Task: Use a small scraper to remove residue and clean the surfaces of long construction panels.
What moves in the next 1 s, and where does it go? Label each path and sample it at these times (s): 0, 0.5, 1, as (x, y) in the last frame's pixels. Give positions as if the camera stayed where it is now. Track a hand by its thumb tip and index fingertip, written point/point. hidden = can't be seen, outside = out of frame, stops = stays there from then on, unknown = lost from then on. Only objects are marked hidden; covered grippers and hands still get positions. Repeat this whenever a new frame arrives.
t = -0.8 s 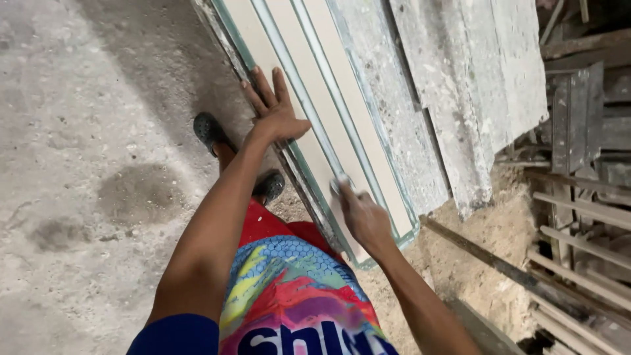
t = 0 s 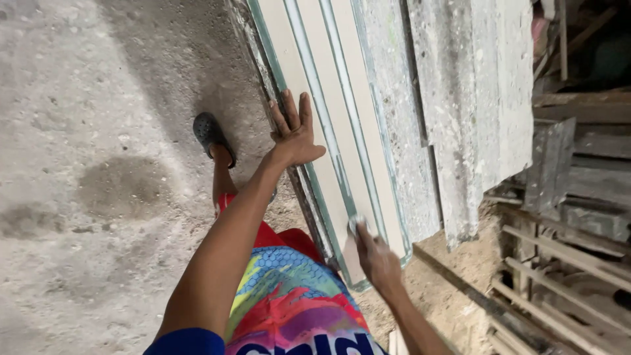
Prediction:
small metal scraper: (355, 224) (351, 210) (335, 146)
right hand: (353, 241)/(354, 225) (350, 226)/(350, 210) (331, 157)/(331, 143)

